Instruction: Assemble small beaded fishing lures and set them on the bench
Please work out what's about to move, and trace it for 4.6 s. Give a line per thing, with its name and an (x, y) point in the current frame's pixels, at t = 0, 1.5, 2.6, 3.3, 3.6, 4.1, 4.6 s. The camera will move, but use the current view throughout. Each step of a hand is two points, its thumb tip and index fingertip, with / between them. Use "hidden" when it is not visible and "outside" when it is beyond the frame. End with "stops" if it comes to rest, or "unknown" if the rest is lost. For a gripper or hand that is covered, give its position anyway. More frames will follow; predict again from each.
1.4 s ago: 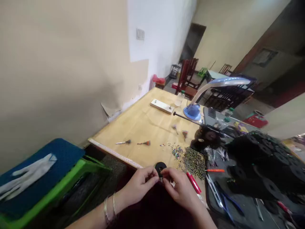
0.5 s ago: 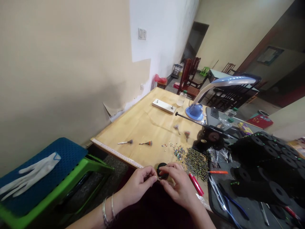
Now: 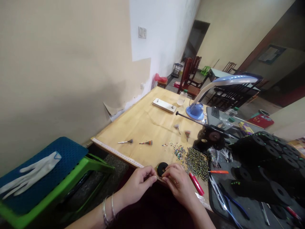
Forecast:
black foam line spool: (162, 169) (162, 169) (162, 169) (162, 169) (162, 169) (164, 169) (167, 184)
left hand: (157, 177)/(155, 182) (157, 175)/(154, 181) (158, 177)/(157, 182) (158, 178)/(156, 183) (155, 181)/(151, 187) (147, 189)/(144, 191) (150, 196)/(156, 186)
right hand: (165, 177)/(164, 180) (163, 177)/(160, 177) (164, 177)/(163, 180) (165, 177)/(162, 179) (170, 168)/(169, 162) (168, 169)/(168, 168) (171, 179)/(170, 175)

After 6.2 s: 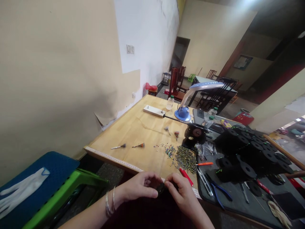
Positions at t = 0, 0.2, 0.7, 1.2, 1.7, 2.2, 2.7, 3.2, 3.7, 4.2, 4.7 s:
black foam line spool: (161, 190) (160, 190) (160, 182) (161, 180) (164, 182) (165, 186) (160, 186) (159, 183) (159, 183) (165, 190) (164, 187)
left hand: (157, 196)/(162, 182) (154, 193)/(160, 183) (159, 187)/(160, 182) (159, 182)/(157, 178) (161, 183)/(159, 178) (164, 188)/(163, 184) (160, 181)/(160, 180) (164, 190)/(163, 183) stops
right hand: (166, 182)/(167, 188) (166, 181)/(165, 186) (162, 186)/(162, 186) (162, 184)/(159, 180) (162, 185)/(161, 184) (163, 189)/(160, 187) (162, 192)/(159, 184) (162, 191)/(159, 183) (164, 191)/(158, 185) (161, 195)/(157, 185) (164, 191)/(159, 184)

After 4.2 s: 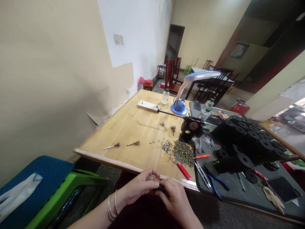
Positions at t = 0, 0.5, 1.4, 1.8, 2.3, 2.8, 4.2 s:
black foam line spool: (161, 188) (160, 185) (158, 183) (159, 187) (159, 186) (151, 177) (141, 174)
left hand: (158, 187)/(159, 179) (160, 185)/(159, 180) (161, 188)/(158, 179) (160, 188)/(161, 183) (158, 187)/(158, 183) (151, 179)/(147, 178) (144, 173)/(141, 173)
right hand: (158, 192)/(153, 183) (161, 188)/(155, 181) (163, 186)/(161, 190) (162, 184)/(160, 189) (163, 180)/(161, 184) (164, 170)/(165, 173) (149, 172)/(149, 177)

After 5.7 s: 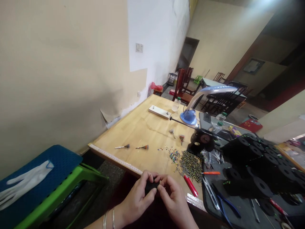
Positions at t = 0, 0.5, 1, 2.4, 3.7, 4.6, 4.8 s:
black foam line spool: (152, 187) (154, 187) (153, 184) (155, 181) (157, 190) stops
left hand: (154, 189)/(152, 186) (155, 191)/(154, 184) (156, 186)/(152, 182) (156, 188)/(155, 179) (156, 199)/(158, 189) stops
right hand: (159, 185)/(161, 191) (164, 182)/(160, 183) (162, 182)/(162, 187) (166, 183)/(163, 187) (165, 194)/(163, 198) stops

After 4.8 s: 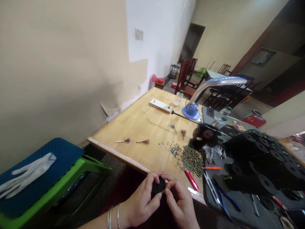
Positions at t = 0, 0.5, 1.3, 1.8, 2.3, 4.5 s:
black foam line spool: (159, 186) (158, 187) (158, 184) (157, 183) (156, 183) (135, 120)
left hand: (159, 194)/(160, 185) (159, 194)/(159, 185) (158, 191)/(157, 182) (160, 185)/(158, 179) (159, 186)/(157, 177) unknown
right hand: (167, 189)/(166, 194) (165, 188)/(165, 194) (167, 183)/(166, 187) (165, 188)/(163, 192) (164, 189)/(161, 191) (207, 193)/(203, 190)

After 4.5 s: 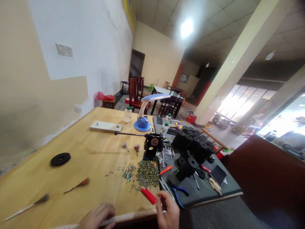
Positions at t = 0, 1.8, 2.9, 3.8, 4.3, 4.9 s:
black foam line spool: hidden (144, 199) (125, 225) (127, 212) (132, 203) (132, 203)
orange-tipped bundle of small tackle parts: (80, 184) (80, 184) (80, 184) (80, 184) (80, 184) (87, 182)
right hand: (158, 198)/(156, 198) (154, 203)/(145, 200) (124, 223)/(123, 224) (117, 212)/(121, 201) outside (115, 210)/(115, 213)

